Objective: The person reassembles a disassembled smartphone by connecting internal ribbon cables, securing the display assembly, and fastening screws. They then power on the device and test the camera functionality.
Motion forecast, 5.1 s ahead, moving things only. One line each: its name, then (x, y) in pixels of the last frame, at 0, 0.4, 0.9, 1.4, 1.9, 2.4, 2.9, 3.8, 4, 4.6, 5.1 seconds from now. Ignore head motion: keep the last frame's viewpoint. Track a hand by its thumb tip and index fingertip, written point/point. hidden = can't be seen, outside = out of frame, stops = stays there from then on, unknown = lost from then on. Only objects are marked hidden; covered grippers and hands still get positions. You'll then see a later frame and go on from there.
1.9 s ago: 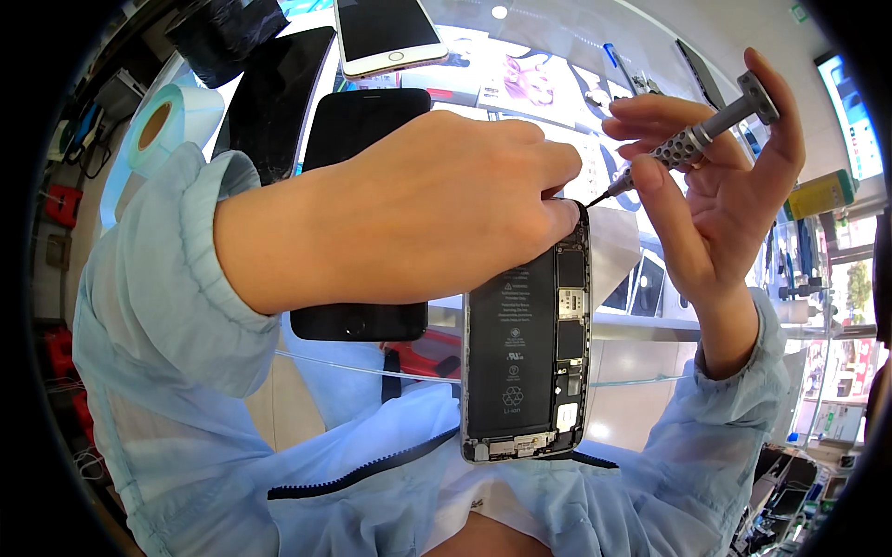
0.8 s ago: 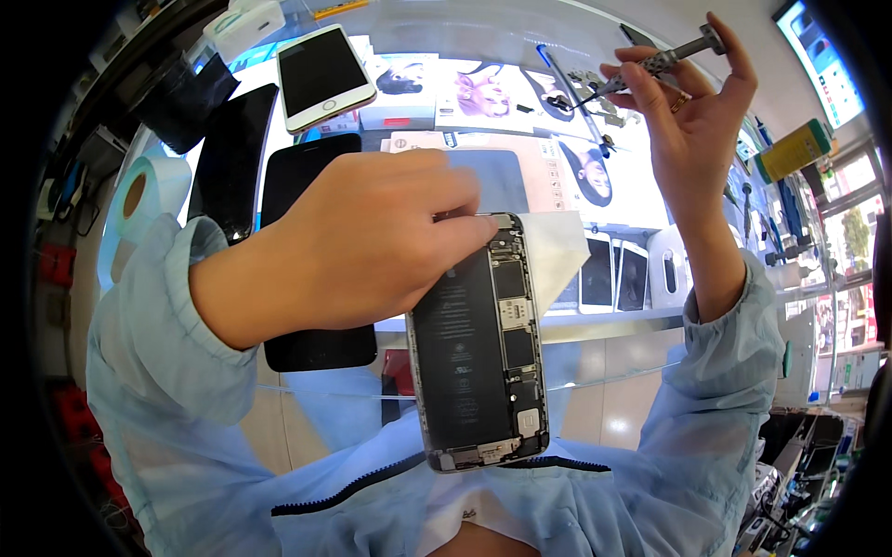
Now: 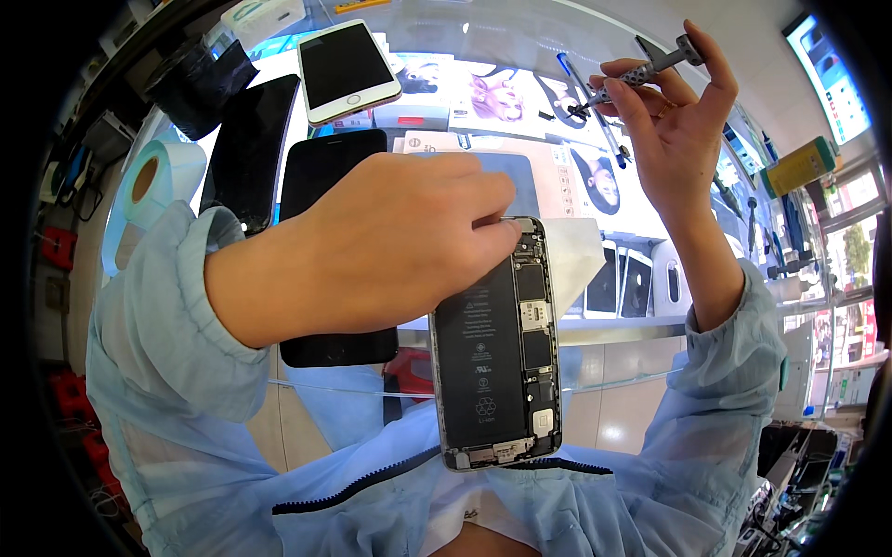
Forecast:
silver precision screwdriver: (638, 75) (631, 78) (653, 90) (643, 131) (644, 133) (653, 143) (646, 152) (644, 193) (633, 227) (614, 277) (605, 295)
left hand: (463, 246)/(501, 227) (466, 243)/(502, 227) (488, 222)/(506, 199) (519, 240)/(509, 215) (517, 235)/(506, 222) (516, 233)/(492, 226) (483, 230)/(497, 206) (471, 233)/(487, 224) (471, 235)/(480, 223) (487, 228)/(467, 219) (478, 229)/(473, 223)
right hand: (614, 88)/(670, 33) (612, 91)/(665, 32) (653, 98)/(700, 37) (661, 131)/(699, 47) (652, 137)/(699, 47) (641, 163)/(737, 54) (606, 171)/(730, 56) (598, 202)/(745, 104) (603, 236)/(724, 162) (617, 353)/(618, 206) (662, 428)/(579, 239)

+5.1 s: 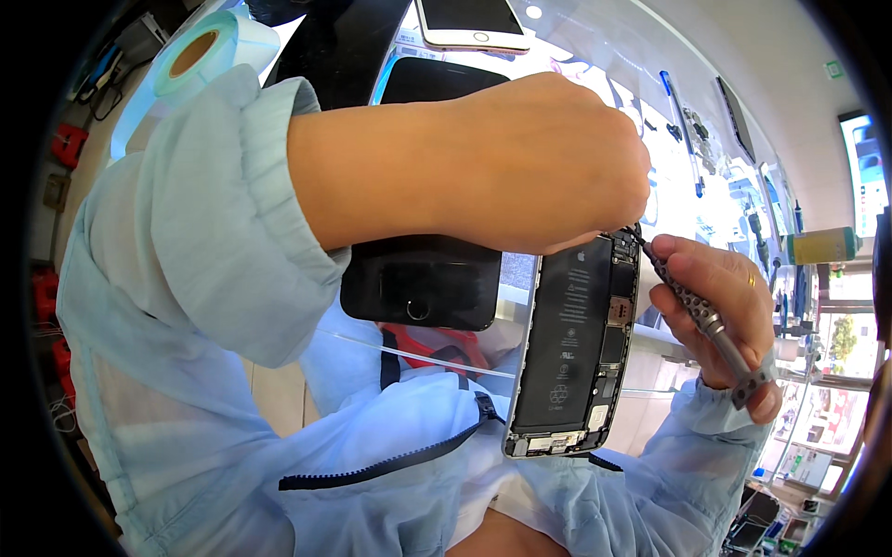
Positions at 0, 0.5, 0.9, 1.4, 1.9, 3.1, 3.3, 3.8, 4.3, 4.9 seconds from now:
silver precision screwdriver: (697, 309) (720, 272) (722, 248) (722, 258) (699, 307) (732, 180) (729, 180) (732, 203) (732, 208) (726, 194)
left hand: (579, 211)/(574, 204) (577, 211)/(569, 200) (566, 212)/(575, 201) (576, 212)/(599, 200) (592, 204)/(605, 196) (586, 199)/(602, 197) (584, 200)/(604, 200) stops
right hand: (710, 436)/(688, 253) (683, 357)/(724, 230) (677, 233)/(805, 258) (671, 245)/(799, 246) (677, 346)/(688, 247) (690, 176)/(799, 124) (687, 177)/(799, 124) (682, 196)/(817, 157) (680, 199)/(817, 171) (681, 191)/(807, 149)

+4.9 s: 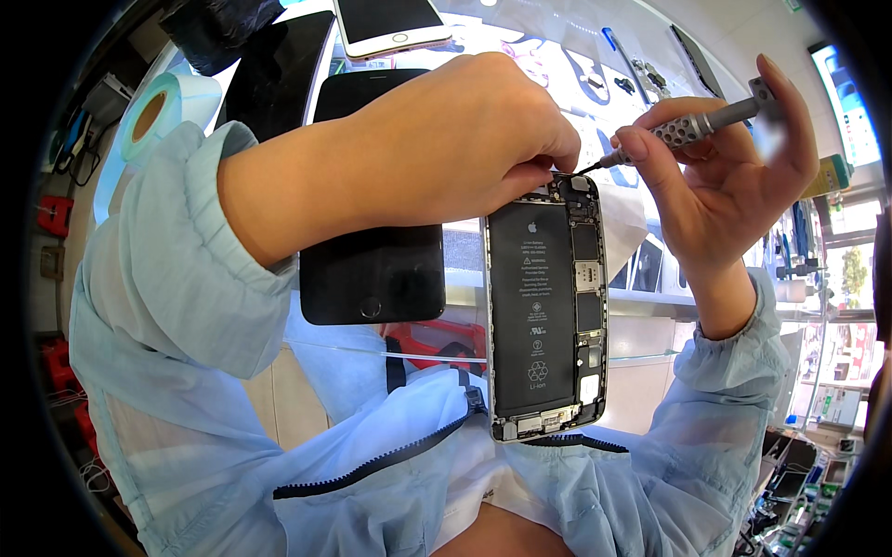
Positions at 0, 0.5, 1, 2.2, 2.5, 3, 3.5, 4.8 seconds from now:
silver precision screwdriver: (677, 132) (686, 128) (692, 105) (679, 126) (679, 129) (678, 134) (675, 130) (654, 105)
right hand: (630, 142)/(756, 61) (639, 141)/(762, 56) (638, 123)/(758, 35) (630, 142)/(754, 56) (632, 142)/(757, 54) (629, 147)/(764, 60) (624, 146)/(754, 52) (605, 133)/(716, 17)

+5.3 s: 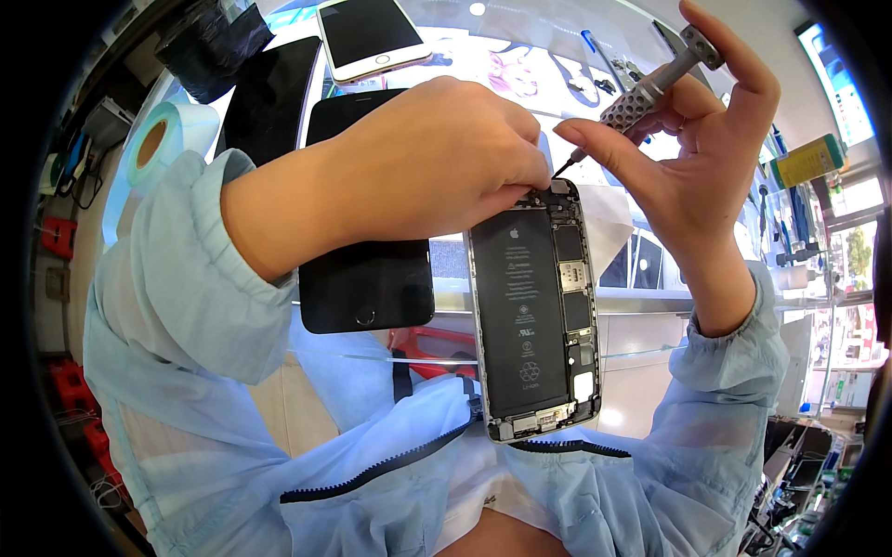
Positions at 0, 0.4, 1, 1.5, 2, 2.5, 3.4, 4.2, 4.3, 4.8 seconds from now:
silver precision screwdriver: (634, 104) (636, 113) (675, 121) (666, 116) (659, 123) (658, 113) (638, 181) hidden hidden hidden
black phone display assembly: (365, 210) (365, 210) (365, 210) (365, 210) (365, 210) (365, 210) (358, 222) (601, 89) (606, 76) (608, 71)
left hand: (510, 190)/(532, 182) (505, 192)/(533, 186) (502, 192)/(538, 187) (504, 189)/(538, 187) (501, 185)/(545, 182) (501, 188)/(550, 187) (351, 340)/(410, 261) (701, 41)/(733, 4) (620, 78)/(635, 6) (517, 175)/(496, 157)
right hand: (598, 125)/(704, 5) (591, 126)/(706, 19) (638, 126)/(750, 33) (615, 122)/(734, 22) (603, 100)/(714, 44) (630, 116)/(739, 23) (640, 205)/(640, 176) (629, 174)/(630, 142) (631, 158)/(629, 134) (600, 167)/(602, 135)

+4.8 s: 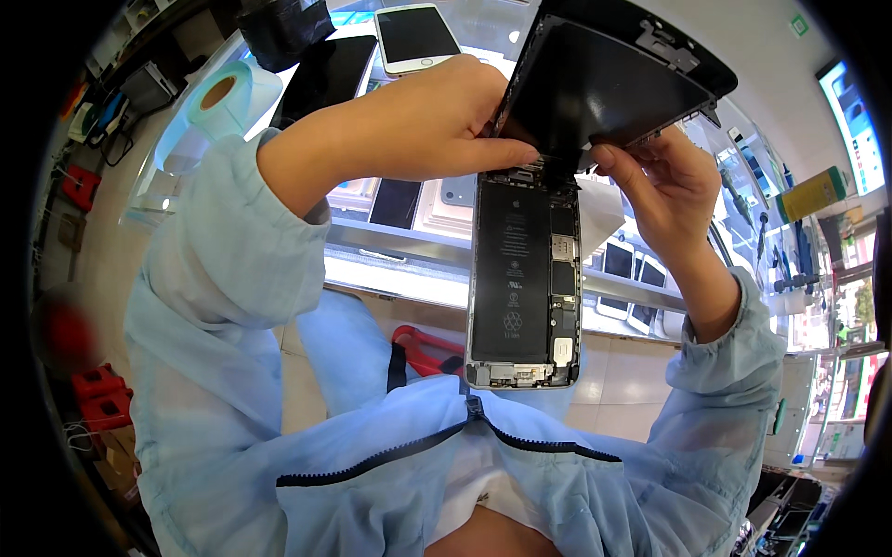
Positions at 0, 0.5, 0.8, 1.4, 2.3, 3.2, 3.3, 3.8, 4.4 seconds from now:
black phone display assembly: (606, 84) (620, 76) (624, 73) (622, 63) (616, 64) (625, 67) (626, 68) (629, 72) (635, 71)
left hand: (528, 158)/(512, 146) (531, 157)/(495, 139) (535, 154)/(505, 133) (524, 148)/(517, 128) (531, 145)/(520, 128) (532, 152)/(526, 133) (534, 155)/(525, 133) (534, 153)/(521, 136) (536, 147)/(530, 135)
right hand: (595, 156)/(597, 130) (615, 187)/(616, 170) (599, 192)/(592, 178) (601, 191)/(603, 180) (601, 191)/(593, 179) (598, 202)/(581, 189) (597, 205)/(579, 192) (600, 206)/(579, 193) (605, 206)/(580, 191)

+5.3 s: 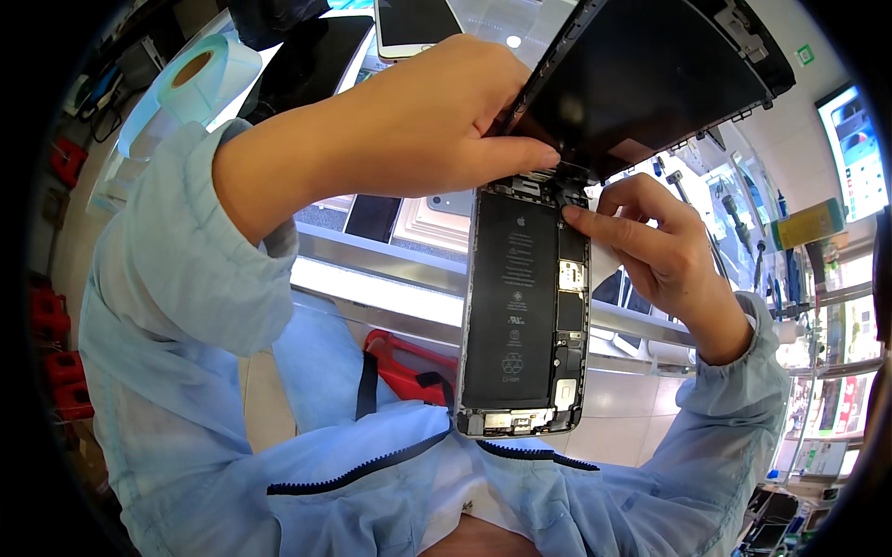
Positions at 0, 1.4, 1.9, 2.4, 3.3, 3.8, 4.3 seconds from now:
left hand: (528, 163)/(523, 139) (543, 159)/(505, 147) (548, 161)/(501, 141) (525, 162)/(527, 136) (538, 158)/(526, 141) (540, 167)/(524, 146) (539, 163)/(509, 142)
right hand: (615, 234)/(580, 216) (626, 210)/(609, 184) (609, 236)/(581, 218) (616, 242)/(578, 225) stops

